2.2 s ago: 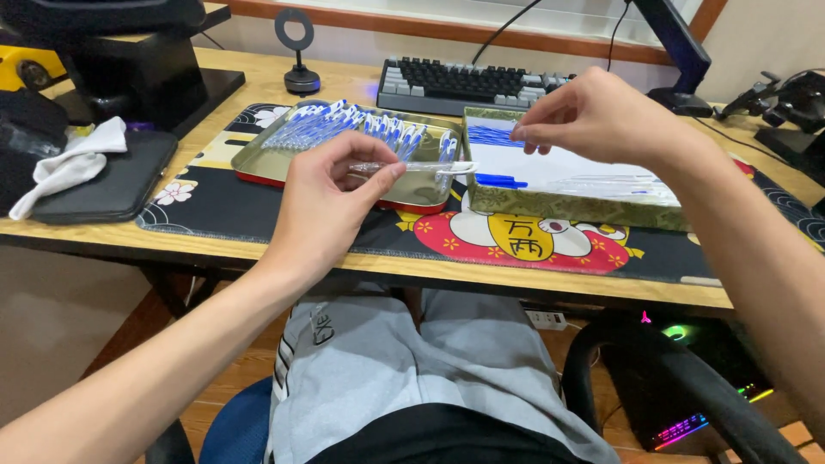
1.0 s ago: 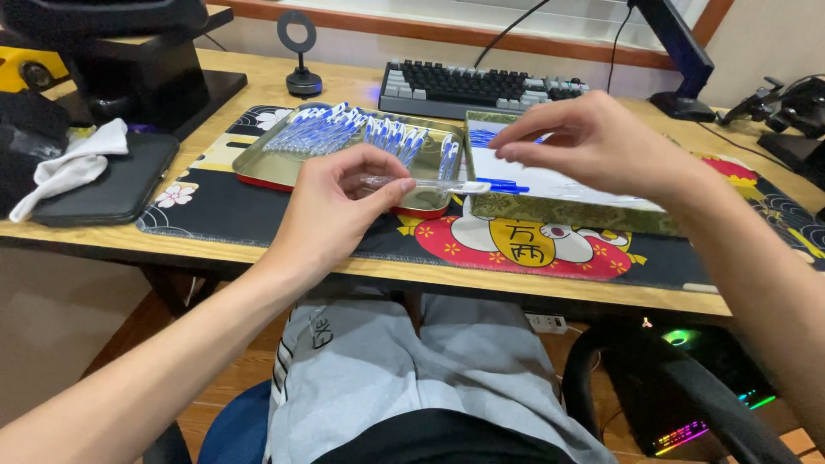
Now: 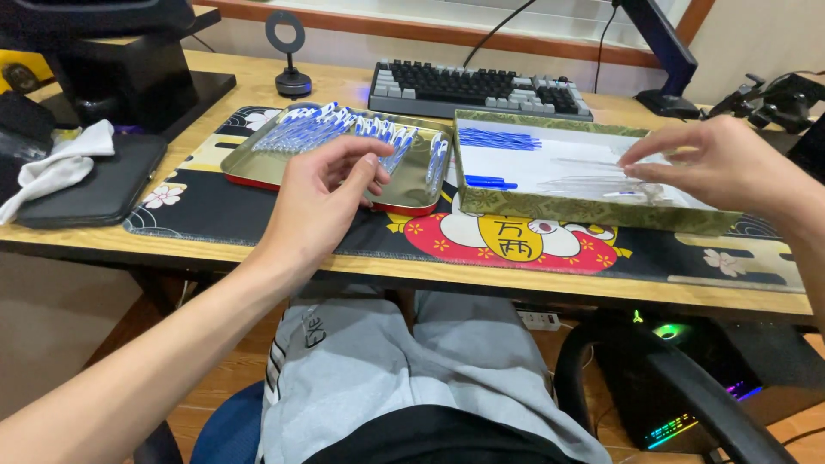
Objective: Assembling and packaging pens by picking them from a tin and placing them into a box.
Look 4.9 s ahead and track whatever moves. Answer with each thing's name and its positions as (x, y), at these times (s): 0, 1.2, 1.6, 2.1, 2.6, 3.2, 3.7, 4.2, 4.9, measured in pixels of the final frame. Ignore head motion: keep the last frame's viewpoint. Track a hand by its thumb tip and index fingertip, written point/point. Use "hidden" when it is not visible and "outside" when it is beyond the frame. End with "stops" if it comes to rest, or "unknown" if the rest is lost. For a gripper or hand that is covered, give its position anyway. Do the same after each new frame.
clear pen barrel with white clip: (590, 164) (616, 179) stops
clear pen with white clip: (434, 161) hidden hidden (397, 165) (394, 161) (418, 192) (420, 168) (420, 134) (422, 143)
left hand: (374, 160)/(396, 154) (369, 171)/(403, 168) (367, 171)/(402, 159) (355, 168)/(386, 159) (362, 162)/(371, 147) (413, 195)/(430, 193) (407, 184)/(423, 197) (407, 183)/(416, 187) (409, 185)/(417, 189)
right hand: (628, 170)/(620, 166) (407, 169)/(414, 159) (396, 174)/(389, 158) (397, 185)/(381, 172) (407, 167)/(386, 159) (425, 196)/(417, 188) (424, 160)/(424, 161) (418, 182)/(442, 202) (419, 190)/(449, 215)

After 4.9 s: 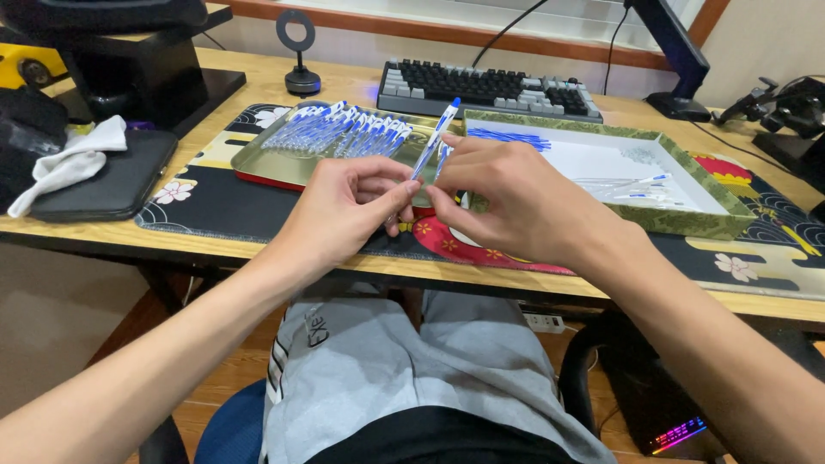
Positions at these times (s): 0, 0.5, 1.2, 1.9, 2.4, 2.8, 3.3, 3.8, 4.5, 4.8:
clear pen with white clip: (433, 144) (435, 156) (436, 158) (443, 165) (446, 165) (435, 153) (438, 156) (437, 158) (427, 183) (433, 184)
blue pen plunger: (455, 103) (461, 121) (465, 129) (492, 131) (513, 132) (533, 115) (495, 178) (502, 179) hidden hidden
left hand: (418, 186)/(426, 191) (418, 190)/(432, 186) (411, 185)/(427, 192) (410, 190)/(425, 204) (410, 182)/(430, 200) (407, 174)/(424, 192) (402, 175)/(424, 184) (405, 176)/(425, 176) (411, 183)/(423, 163) (413, 184)/(425, 161)
right hand: (429, 192)/(459, 217) (431, 193)/(474, 218) (439, 191)/(481, 210) (474, 135)/(470, 139) (533, 129)/(522, 121) (558, 117)/(550, 106) (505, 172)/(494, 161) (507, 176)/(499, 166) (481, 199)/(462, 190) (495, 208)/(474, 193)

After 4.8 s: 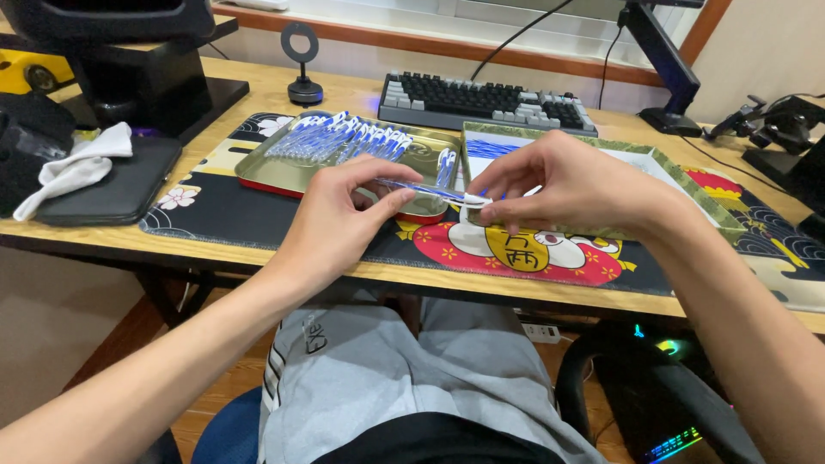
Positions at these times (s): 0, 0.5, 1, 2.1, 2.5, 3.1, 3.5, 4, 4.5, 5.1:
clear pen with white clip: (432, 192) (430, 196) (415, 195) (453, 192) (448, 182) (439, 171) (435, 162) (441, 175) (441, 176) (431, 184)
thin blue ink refill: (429, 191) (428, 195) (412, 191) (466, 187) (506, 160) (524, 140) (494, 157) (502, 158) (506, 158) hidden
left hand: (412, 192)/(424, 170) (413, 194)/(421, 161) (396, 178)/(405, 131) (424, 205)/(432, 205) (415, 200)/(428, 202) (411, 191)/(423, 201) (407, 186)/(418, 191) (410, 194)/(420, 184) stops
right hand: (491, 216)/(471, 201) (479, 226)/(469, 230) (442, 246)/(437, 250) (515, 175)/(502, 194) (559, 146)/(546, 166) (575, 132)/(567, 141) (523, 163)/(523, 163) (533, 155)/(531, 146) (538, 161)/(533, 151) (516, 140)/(499, 149)

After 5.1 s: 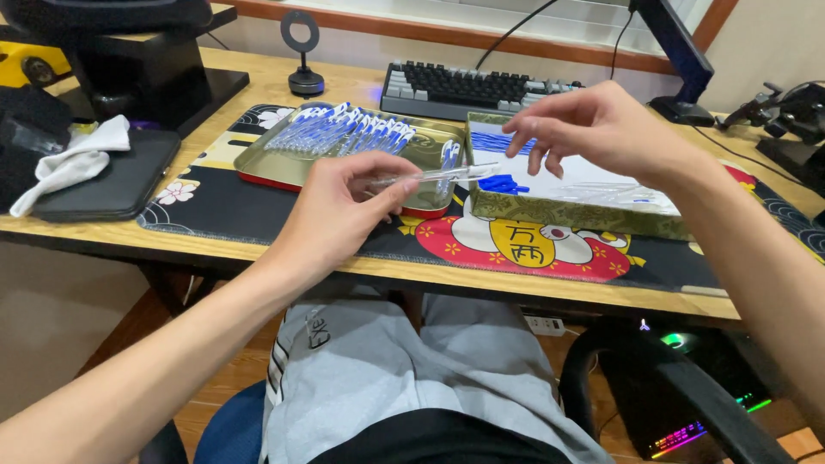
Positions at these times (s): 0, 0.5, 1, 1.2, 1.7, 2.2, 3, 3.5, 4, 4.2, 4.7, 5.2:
clear pen with white clip: (436, 177) (433, 185) (426, 186) (426, 184) (437, 187) (424, 178) (415, 184) (435, 177) (459, 158) (579, 146) (604, 193) (574, 176)
left hand: (415, 184)/(425, 180) (414, 184)/(422, 174) (402, 179)/(417, 155) (402, 178)/(417, 152) (413, 185)/(418, 152) (412, 177)/(422, 172) (409, 176)/(421, 181) (413, 176)/(426, 172) (413, 168)/(427, 159) (403, 163)/(410, 205) (402, 165)/(408, 207) (400, 168)/(418, 192)
right hand: (524, 130)/(506, 140) (474, 222)/(484, 221) (460, 221)/(492, 240) (457, 220)/(477, 237) (494, 213)/(484, 230) (612, 136)/(604, 146) (663, 152)/(672, 159) (491, 155)/(481, 143) (501, 168)/(491, 161) (624, 163)/(615, 154) (649, 199)/(640, 198) (644, 202)/(639, 204)

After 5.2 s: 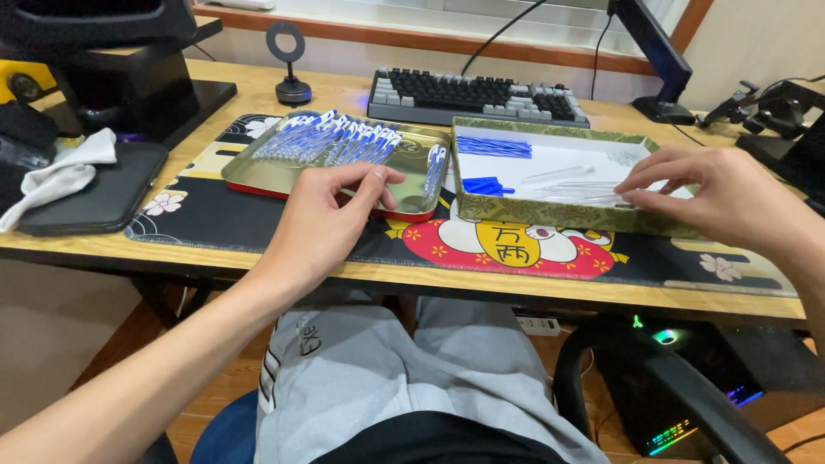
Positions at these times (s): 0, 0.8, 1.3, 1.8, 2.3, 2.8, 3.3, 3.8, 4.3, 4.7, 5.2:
left hand: (385, 171)/(404, 194) (387, 172)/(409, 188) (390, 174)/(408, 194) (389, 176)/(410, 200) (389, 179)/(409, 202) (390, 177)/(410, 201) (385, 166)/(405, 193) (371, 190)/(371, 181) (351, 184)/(350, 185) (325, 194)/(312, 206) (330, 138)/(331, 154)
right hand: (626, 199)/(622, 201) (545, 158)/(546, 166) (559, 160)/(576, 170) (533, 184)/(560, 186) (560, 189)/(573, 189) (592, 165)/(585, 180) (573, 137)/(564, 162) (503, 159)/(506, 172) (483, 174)/(483, 186) (478, 165)/(478, 184) (483, 161)/(475, 177)

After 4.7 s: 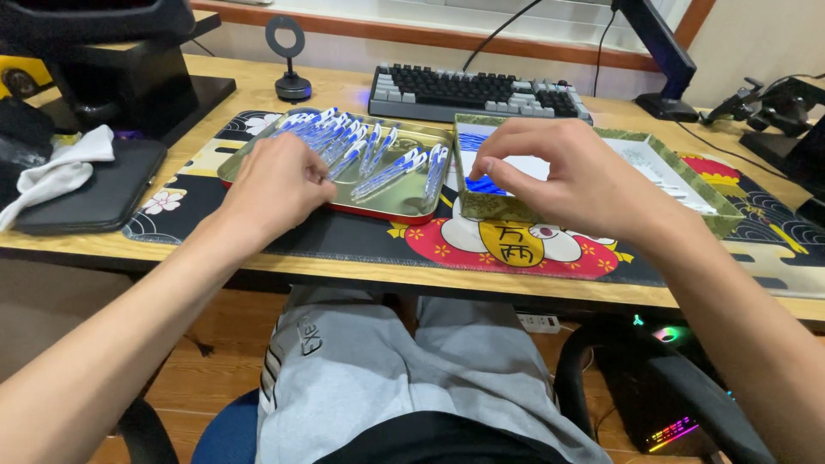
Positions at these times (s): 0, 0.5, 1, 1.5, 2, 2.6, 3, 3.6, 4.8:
clear pen with white clip: hidden (338, 108) (454, 143) (443, 148) (452, 154) (464, 194) (474, 157) (448, 159) (444, 157)
blue pen plunger: hidden (356, 70) (515, 118) (477, 108) (483, 118) (502, 118) (517, 118) (564, 97) (493, 176)
left hand: (323, 193)/(310, 205) (327, 137)/(328, 153) (410, 146)/(421, 175) (422, 180)/(438, 197) (426, 187)/(444, 207) (450, 222)/(462, 251) (441, 196)/(456, 221) (409, 187)/(427, 214) (402, 185)/(422, 196)
right hand: (477, 165)/(477, 183) (483, 160)/(475, 177) (452, 185)/(448, 200) (468, 170)/(468, 200) (465, 187)/(474, 206) (484, 189)/(504, 210) (524, 106)/(517, 97) (587, 87)/(570, 82) (493, 168)/(479, 163)

